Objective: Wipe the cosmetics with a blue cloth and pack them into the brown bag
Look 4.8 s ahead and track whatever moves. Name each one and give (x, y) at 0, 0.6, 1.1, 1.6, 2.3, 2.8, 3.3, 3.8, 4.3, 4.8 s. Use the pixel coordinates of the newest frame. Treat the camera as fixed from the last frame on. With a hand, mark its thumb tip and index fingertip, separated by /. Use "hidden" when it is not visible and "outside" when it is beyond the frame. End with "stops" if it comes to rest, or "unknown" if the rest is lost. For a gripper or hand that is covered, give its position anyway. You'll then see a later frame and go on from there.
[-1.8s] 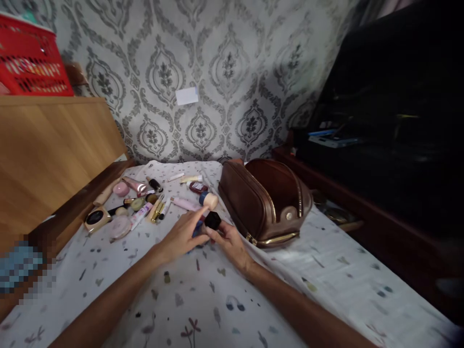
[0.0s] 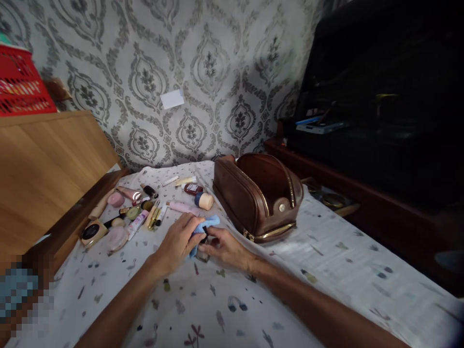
blue cloth: (203, 230) (199, 219) (196, 229) (199, 244) (184, 233) (198, 256) (181, 245) (203, 259) (198, 245) (187, 290)
foundation bottle with black square cap: (204, 240) (201, 238) (202, 245) (200, 229) (198, 238) (203, 232) (199, 235) (204, 232) stops
left hand: (204, 231)/(209, 224) (192, 233)/(202, 217) (187, 247)/(196, 229) (187, 261)/(204, 248) (173, 236)/(185, 229) (191, 257)/(201, 260) (178, 234)/(185, 227) (193, 257)/(208, 260) (189, 244)/(200, 247) (196, 241)/(202, 242)
right hand: (196, 247)/(199, 244) (195, 255)/(193, 242) (192, 256)/(191, 244) (198, 255)/(197, 242) (197, 243)/(194, 237) (198, 240)/(198, 236) (200, 238)/(200, 226) (196, 242)/(202, 230) (204, 231)/(203, 220) (205, 233)/(201, 219)

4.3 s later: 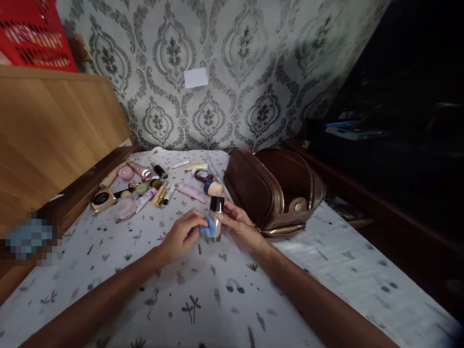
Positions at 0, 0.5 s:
blue cloth: (207, 227) (194, 265)
left hand: (199, 226)/(210, 230) (209, 223)/(211, 226)

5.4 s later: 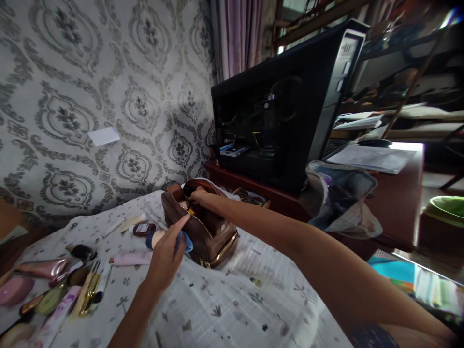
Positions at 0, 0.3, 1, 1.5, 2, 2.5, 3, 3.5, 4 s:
blue cloth: (186, 243) (184, 244) hidden hidden (129, 309) (132, 316) (123, 320) (147, 312) (103, 325)
black bottle with silver cap: (83, 252) (83, 252) hidden hidden (138, 297) (141, 312) (137, 306) (143, 305) (126, 320)
left hand: (183, 235)/(188, 215) (181, 237)/(188, 216) (85, 242)/(87, 237) (94, 243)/(86, 234) (138, 311)/(141, 282) (142, 333)/(138, 307) (129, 326)/(128, 315) (149, 333)/(147, 292) (97, 331)/(110, 304)

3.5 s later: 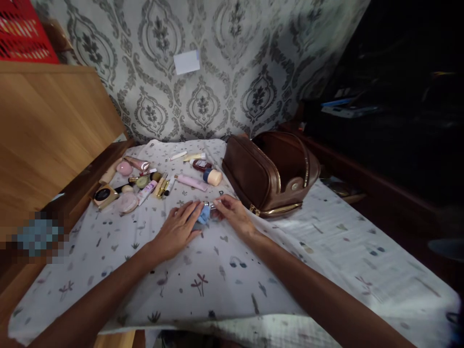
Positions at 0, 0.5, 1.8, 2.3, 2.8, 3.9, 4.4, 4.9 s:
blue cloth: (203, 215) (175, 207) (184, 213) (179, 216) (177, 220) hidden (215, 198) (215, 209)
black bottle with silver cap: (208, 207) (195, 209) (209, 202) (206, 200) (209, 199) (292, 195) (380, 111) (301, 123)
left hand: (202, 226)/(206, 204) (173, 207)/(179, 198) (193, 206)/(192, 209) (186, 200)/(188, 206) (186, 201)/(189, 198) unknown
right hand: (211, 199)/(214, 204) (210, 197)/(210, 204) (220, 192)/(220, 200) (218, 195)/(216, 192) (221, 195)/(217, 193) (259, 189)/(240, 181) (320, 117)/(326, 122) (285, 124)/(287, 118)

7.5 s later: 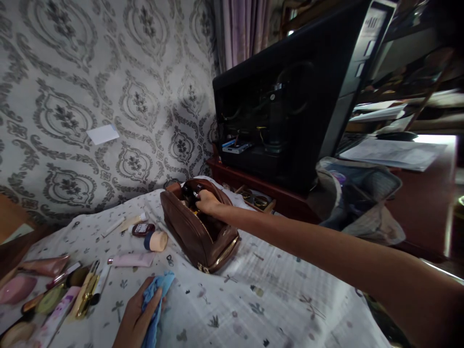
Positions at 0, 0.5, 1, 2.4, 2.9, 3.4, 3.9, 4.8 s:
blue cloth: hidden hidden (156, 301) (154, 299) (156, 303) (144, 303) (142, 310) (145, 308)

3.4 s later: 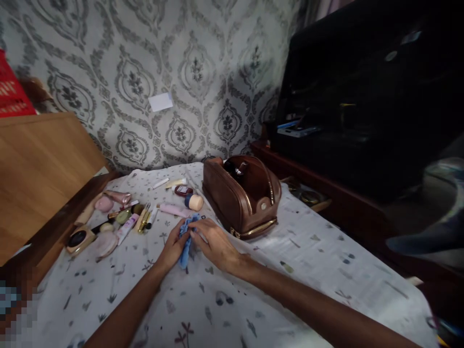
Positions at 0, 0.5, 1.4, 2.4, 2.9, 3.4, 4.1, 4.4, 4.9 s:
blue cloth: (186, 240) (184, 243) (185, 244) (126, 216) (143, 232) (186, 245) (169, 249) (164, 240) (182, 233)
white and purple patterned tube: (127, 227) (127, 227) (127, 227) (133, 221) (151, 220) (196, 229) (190, 227) (184, 226) (193, 229)
left hand: (192, 229)/(195, 223) (188, 230)/(192, 224) (189, 231)/(191, 229) (130, 222)/(127, 227) (150, 227)/(146, 219) (191, 234)/(190, 218) (177, 235)/(179, 236) (168, 225)/(168, 226) (190, 240)/(185, 220)
right hand: (191, 232)/(185, 227) (188, 234)/(182, 227) (187, 232)/(186, 226) (194, 233)/(188, 230) (188, 238)/(184, 230) (189, 231)/(192, 228) (197, 217)/(198, 217) (194, 218)/(197, 224) (192, 222)/(199, 229)

